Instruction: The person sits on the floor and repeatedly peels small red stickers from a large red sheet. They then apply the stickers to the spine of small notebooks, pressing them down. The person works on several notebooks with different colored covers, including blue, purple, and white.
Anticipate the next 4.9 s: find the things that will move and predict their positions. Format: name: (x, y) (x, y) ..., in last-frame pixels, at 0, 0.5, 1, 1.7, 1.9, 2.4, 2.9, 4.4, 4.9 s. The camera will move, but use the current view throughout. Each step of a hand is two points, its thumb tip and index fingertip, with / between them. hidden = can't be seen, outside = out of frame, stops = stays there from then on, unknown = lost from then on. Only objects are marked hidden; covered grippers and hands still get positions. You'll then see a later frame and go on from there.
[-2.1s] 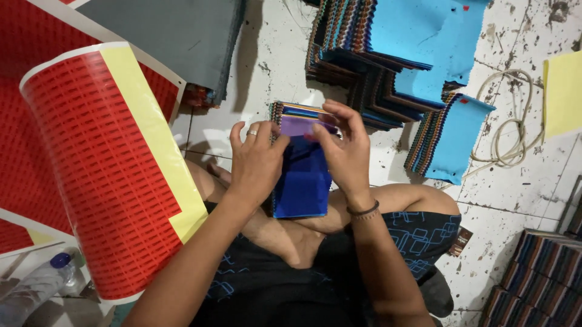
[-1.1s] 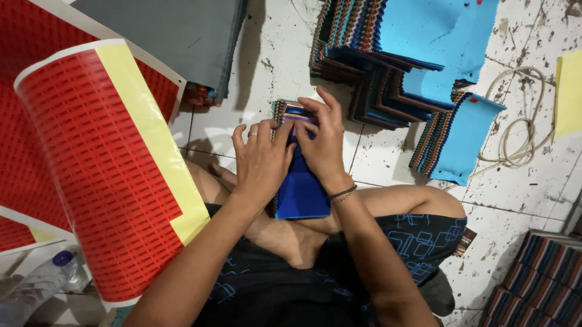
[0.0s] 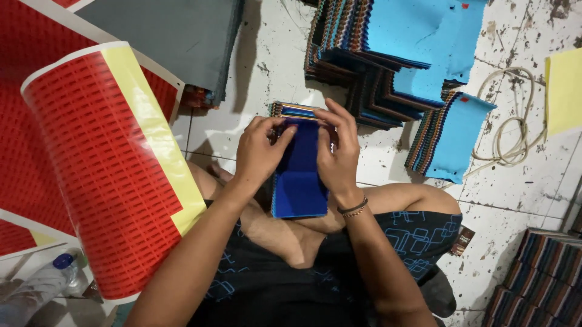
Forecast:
curled red sticker sheet with yellow strip: (114, 173) (114, 173) (114, 173) (125, 198) (127, 196) (125, 196) (126, 193) (133, 190) (134, 190)
left hand: (294, 130)/(284, 124) (287, 218)/(289, 214) (216, 219)/(189, 198) (181, 261)/(154, 225) (180, 259)/(154, 223) (177, 251)/(160, 227) (179, 252)/(153, 219) (174, 237)/(159, 218) (177, 245)/(158, 215)
right hand: (324, 127)/(318, 111) (341, 142)/(334, 134) (228, 194)/(221, 173) (189, 256)/(180, 213) (174, 265)/(168, 223) (182, 246)/(178, 234) (182, 248)/(180, 245) (168, 242)/(145, 227) (178, 247)/(160, 235)

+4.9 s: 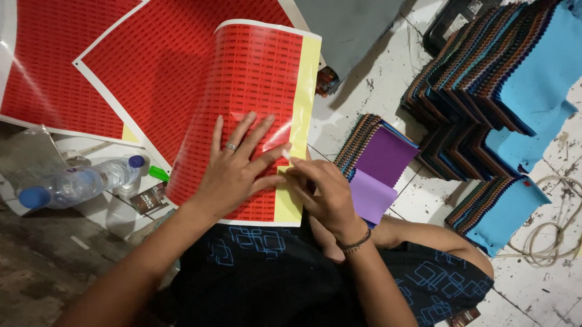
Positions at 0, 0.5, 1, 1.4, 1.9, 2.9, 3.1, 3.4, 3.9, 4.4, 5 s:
curled red sticker sheet with yellow strip: (250, 124) (250, 127) (249, 125) (238, 131) (246, 130) (246, 124) (247, 123) (245, 111) stops
small red sticker: hidden hidden hidden hidden hidden hidden hidden (399, 143) (396, 134) (397, 132) hidden
left hand: (288, 178)/(290, 146) (284, 170)/(284, 144) (284, 165)/(284, 142) (276, 172)/(275, 141) (276, 168)/(278, 144) (288, 182)/(289, 135) (308, 173)/(299, 131) (397, 155)/(411, 145) (394, 125)/(395, 122) (394, 129)/(395, 122) (393, 132)/(401, 120)
right hand: (289, 181)/(292, 161) (284, 173)/(291, 146) (284, 172)/(289, 149) (294, 174)/(308, 151) (278, 170)/(274, 150) (288, 169)/(298, 138) (369, 163)/(393, 139) (406, 145)/(406, 144) (401, 137)/(399, 137) (403, 134)/(400, 134) (399, 137)/(400, 138)

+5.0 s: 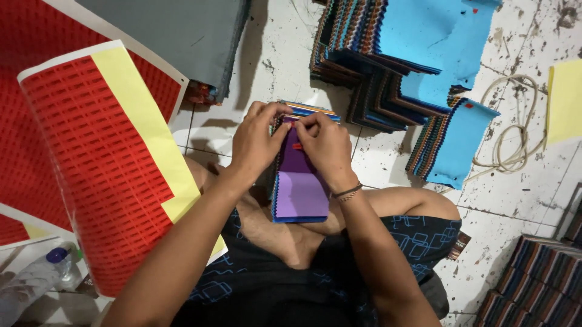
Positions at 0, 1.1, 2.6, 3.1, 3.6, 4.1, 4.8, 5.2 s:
small red sticker: (297, 146) (292, 124) hidden hidden hidden hidden hidden hidden
left hand: (287, 127)/(290, 112) (285, 139)/(280, 129) (290, 141)/(284, 142) (284, 142)/(284, 128) (285, 143)/(288, 124) (288, 135)/(287, 130) (285, 141)/(287, 135) (290, 141)/(285, 139)
right hand: (299, 127)/(303, 127) (299, 126)/(305, 106) (300, 127)/(309, 101) (300, 122)/(304, 99) (297, 122)/(296, 98) (309, 131)/(321, 103) (304, 124)/(316, 101) (297, 123)/(302, 99)

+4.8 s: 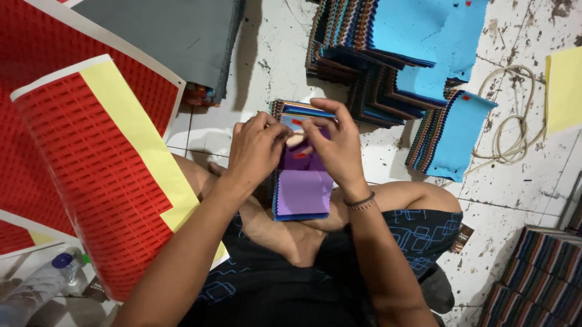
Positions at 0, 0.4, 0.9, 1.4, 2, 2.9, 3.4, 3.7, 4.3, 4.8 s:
small red sticker: (299, 155) (298, 154) (295, 153) (305, 161) (303, 132) (289, 121) (290, 121) (291, 122) (293, 125) hidden
left hand: (284, 142)/(286, 136) (289, 141)/(285, 139) (284, 134)/(282, 122) (286, 134)/(278, 117) (283, 145)/(289, 136) (279, 152)/(285, 148) (280, 152)/(287, 148) (285, 159)/(291, 137) (291, 145)/(286, 116) (287, 132)/(283, 123)
right hand: (302, 124)/(313, 101) (296, 123)/(300, 99) (300, 123)/(300, 101) (298, 124)/(303, 98) (316, 121)/(332, 98) (296, 121)/(300, 93) (296, 122)/(298, 94) (293, 121)/(289, 98) (301, 126)/(305, 99) (311, 124)/(308, 100)

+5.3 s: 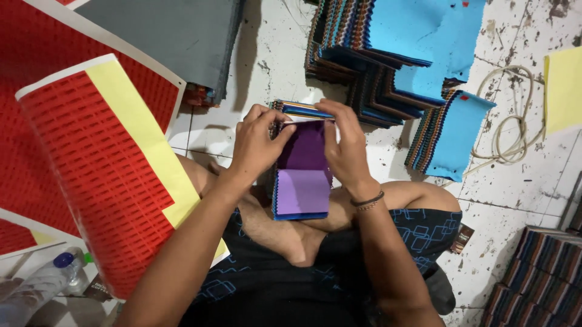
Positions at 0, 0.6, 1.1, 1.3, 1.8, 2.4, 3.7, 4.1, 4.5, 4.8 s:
fabric swatch book: (302, 163) (299, 172) (292, 170) stops
curled red sticker sheet with yellow strip: (119, 177) (119, 177) (135, 203) (138, 202) (144, 198) (141, 198) (139, 199) (138, 201) (132, 214) (136, 211)
left hand: (292, 130)/(286, 122) (293, 223)/(293, 220) (146, 252)/(113, 208) (156, 257)/(136, 213) (163, 241)/(151, 214) (162, 238)/(150, 216) (160, 231)/(147, 208) (161, 232)/(149, 208) (155, 242)/(140, 213) (161, 247)/(143, 209)
right hand: (329, 121)/(316, 104) (312, 149)/(304, 137) (177, 235)/(163, 202) (170, 237)/(156, 202) (172, 232)/(169, 215) (165, 233)/(161, 228) (160, 230)/(151, 218) (163, 230)/(154, 218) (177, 228)/(166, 211) (169, 234)/(171, 195)

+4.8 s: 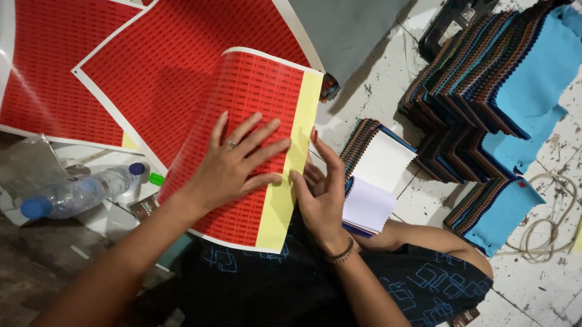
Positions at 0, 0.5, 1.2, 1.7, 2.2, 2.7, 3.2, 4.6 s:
curled red sticker sheet with yellow strip: (247, 150) (244, 149) (244, 148) (244, 150) (242, 149) (244, 150) (240, 139) (240, 139)
small red sticker: hidden hidden hidden hidden hidden hidden (396, 173) (411, 179)
left hand: (284, 181)/(289, 144) (289, 171)/(290, 145) (288, 172)/(284, 146) (282, 162)/(281, 147) (283, 159)/(276, 150) (307, 173)/(306, 141) (381, 133)/(387, 128) (379, 149)/(381, 148)
right hand: (295, 173)/(323, 142) (309, 162)/(334, 135) (280, 170)/(276, 149) (283, 166)/(288, 139) (284, 163)/(267, 147) (382, 158)/(398, 140) (399, 143)/(395, 144) (418, 147)/(424, 139)

